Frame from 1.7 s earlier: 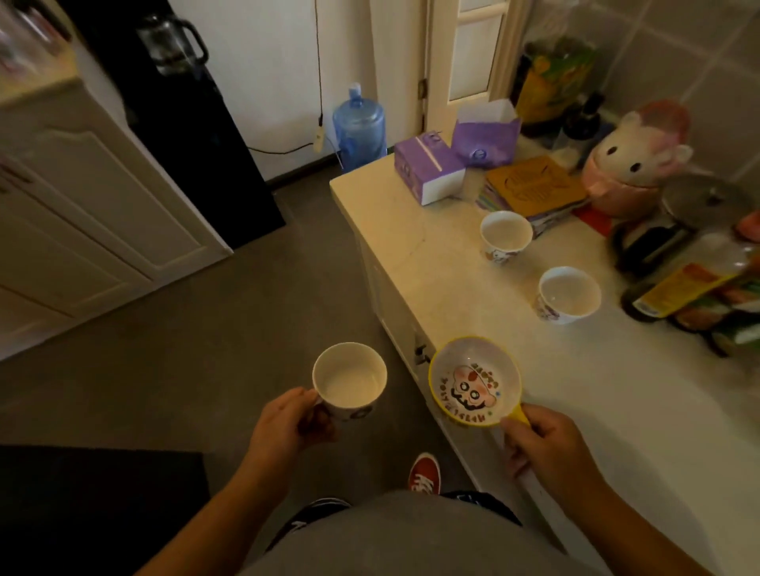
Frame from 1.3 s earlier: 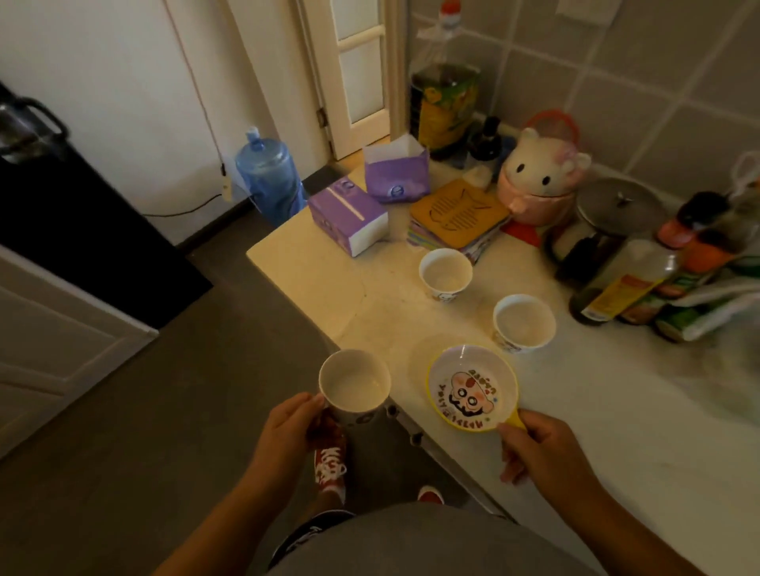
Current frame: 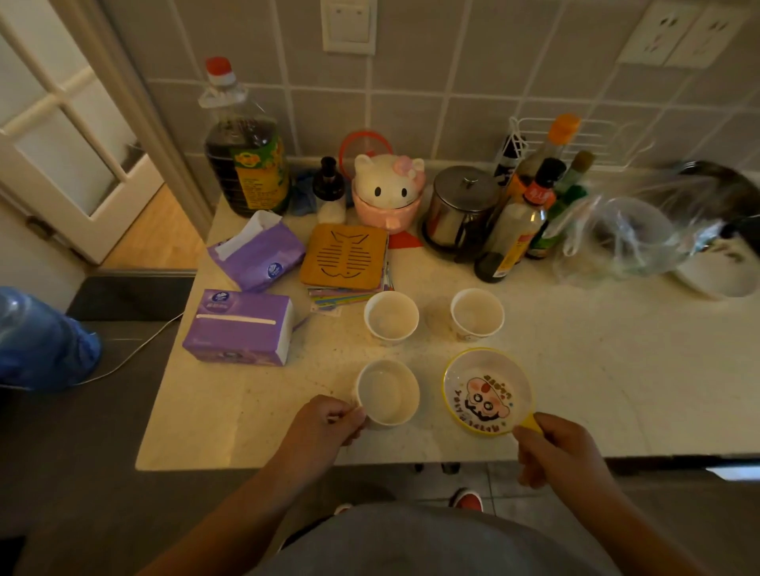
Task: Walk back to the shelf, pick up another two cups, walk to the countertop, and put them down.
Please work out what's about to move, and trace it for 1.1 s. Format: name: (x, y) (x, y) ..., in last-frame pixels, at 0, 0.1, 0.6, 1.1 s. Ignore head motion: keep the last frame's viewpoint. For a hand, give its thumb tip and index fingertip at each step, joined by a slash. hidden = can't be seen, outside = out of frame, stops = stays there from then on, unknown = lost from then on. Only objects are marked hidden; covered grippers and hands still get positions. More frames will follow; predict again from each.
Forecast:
left hand: (365, 408)/(369, 421) (365, 409)/(366, 423) (378, 416)/(376, 427) (374, 417)/(366, 427)

